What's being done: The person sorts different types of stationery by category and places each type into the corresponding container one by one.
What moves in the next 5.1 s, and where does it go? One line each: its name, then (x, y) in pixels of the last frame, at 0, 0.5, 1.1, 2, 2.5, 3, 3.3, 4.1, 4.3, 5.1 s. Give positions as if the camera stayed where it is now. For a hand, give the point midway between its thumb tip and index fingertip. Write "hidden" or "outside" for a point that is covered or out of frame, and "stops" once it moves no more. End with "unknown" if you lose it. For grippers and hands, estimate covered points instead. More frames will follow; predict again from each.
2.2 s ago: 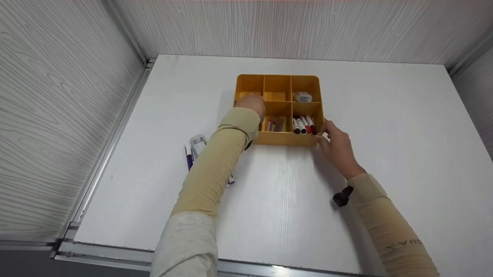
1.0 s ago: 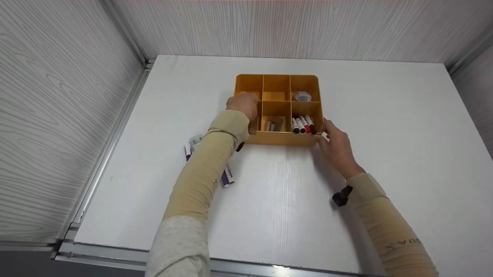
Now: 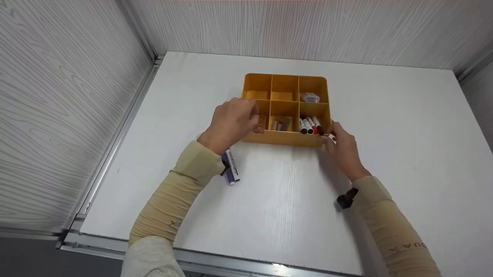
white marker with blue cap: (231, 163) (231, 163) (231, 163) (231, 152) (232, 150) (227, 142) (225, 129) (257, 112) (275, 110) (303, 118)
left hand: (252, 113) (247, 133) (233, 152) (237, 157) (238, 156) (230, 142) (224, 130) (248, 119) (264, 120) (293, 118)

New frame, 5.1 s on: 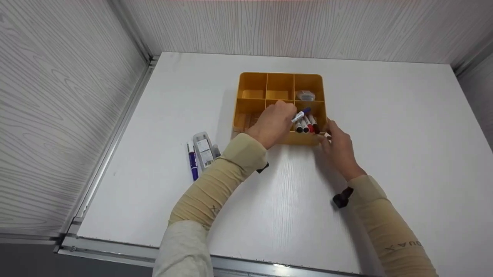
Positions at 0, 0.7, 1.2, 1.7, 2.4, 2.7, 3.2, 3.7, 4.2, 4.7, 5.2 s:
purple pen with clear cap: (216, 150) (216, 150) (216, 150) (216, 150) (216, 150) (216, 150) (216, 150) (216, 150) (211, 156) (214, 158) (226, 161)
left hand: (288, 117) (300, 114) (309, 119) (305, 118) (285, 116) (268, 116) (237, 129) (228, 146) (230, 163) (229, 169) (228, 168)

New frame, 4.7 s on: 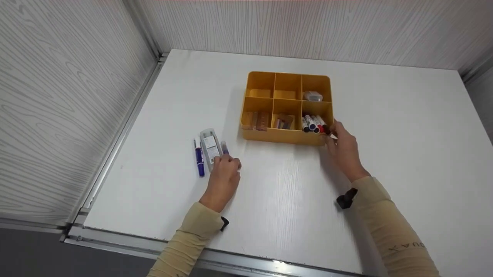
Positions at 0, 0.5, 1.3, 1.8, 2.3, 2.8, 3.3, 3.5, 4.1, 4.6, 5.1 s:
purple pen with clear cap: (226, 151) (237, 154) (244, 159) (256, 163) (269, 160) (288, 144) (303, 128) (306, 126) (320, 116) (325, 119) (325, 124)
left hand: (235, 166) (234, 165) (237, 168) (248, 172) (260, 168) (279, 155) (296, 143) (302, 142) (318, 131) (328, 124) (327, 127)

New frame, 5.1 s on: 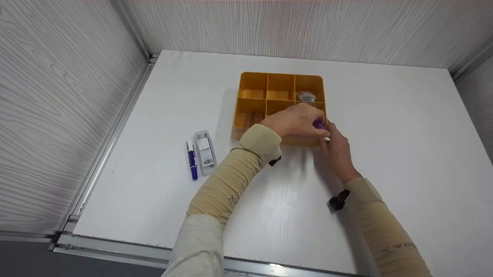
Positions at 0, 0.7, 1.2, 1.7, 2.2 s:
left hand: (320, 128) (315, 128) (312, 128) (306, 123) (295, 114)

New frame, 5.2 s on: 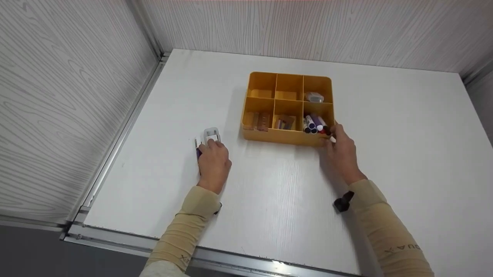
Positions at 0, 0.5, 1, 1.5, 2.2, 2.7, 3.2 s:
clear plastic case with white label: (213, 139) (213, 139) (215, 138) (221, 132) (218, 119) (228, 101) (265, 89)
left hand: (215, 144) (217, 144) (218, 145) (220, 140) (215, 127) (222, 109) (256, 100)

